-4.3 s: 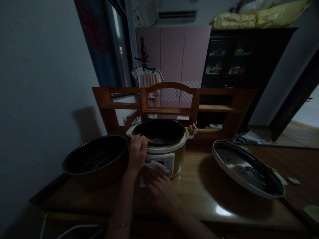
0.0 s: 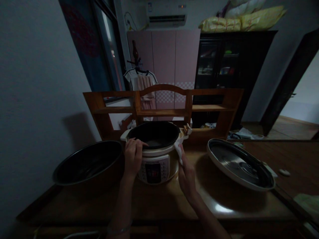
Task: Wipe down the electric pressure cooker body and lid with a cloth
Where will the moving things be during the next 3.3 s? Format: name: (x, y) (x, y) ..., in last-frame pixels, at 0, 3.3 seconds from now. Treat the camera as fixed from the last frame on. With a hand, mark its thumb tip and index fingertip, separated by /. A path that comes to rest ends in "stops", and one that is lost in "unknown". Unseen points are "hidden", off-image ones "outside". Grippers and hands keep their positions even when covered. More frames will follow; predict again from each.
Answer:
right hand: (181, 161)/(176, 150) (184, 144)/(177, 139)

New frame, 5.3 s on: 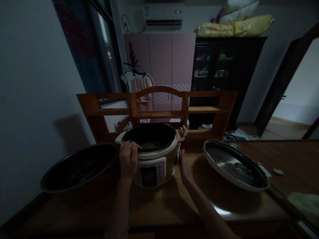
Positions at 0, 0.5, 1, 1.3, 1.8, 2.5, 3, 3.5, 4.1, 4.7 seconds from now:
white wiping cloth: (179, 153) (178, 154) (177, 156) (174, 154) (170, 151) (172, 154) (172, 151) (172, 148) (172, 150) (168, 161)

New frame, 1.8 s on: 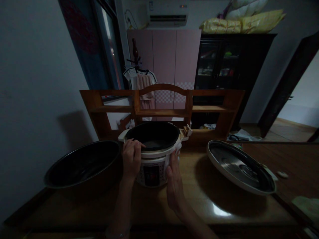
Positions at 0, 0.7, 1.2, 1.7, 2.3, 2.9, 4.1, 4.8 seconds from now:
white wiping cloth: (174, 151) (176, 153) (176, 150) (176, 148) (176, 149) (172, 161) hidden (173, 163)

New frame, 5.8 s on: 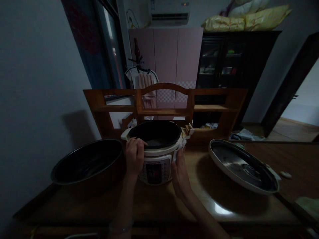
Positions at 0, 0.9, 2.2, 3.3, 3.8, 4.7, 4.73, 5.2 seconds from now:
white wiping cloth: (180, 147) (179, 151) (176, 159) (180, 146) (178, 156) (182, 141) (182, 141) (180, 163)
right hand: (172, 163)/(181, 148) (171, 167)/(180, 152) (167, 177)/(176, 161) (173, 162)/(181, 147) (170, 173)/(179, 157) (176, 156)/(183, 141) (176, 157)/(183, 141) (178, 169)/(182, 154)

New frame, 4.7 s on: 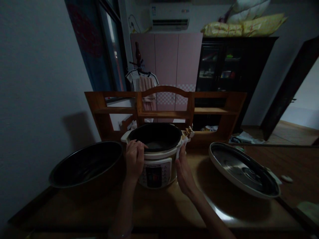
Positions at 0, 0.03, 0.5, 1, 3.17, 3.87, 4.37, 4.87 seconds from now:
white wiping cloth: (182, 144) (182, 144) (180, 167) (181, 162) (181, 168) (181, 165) stops
right hand: (176, 159)/(183, 143) (176, 160)/(183, 144) (179, 172)/(182, 157) (185, 165)/(184, 152) (182, 169)/(184, 161) (177, 174)/(184, 163) (177, 174)/(183, 163) unknown

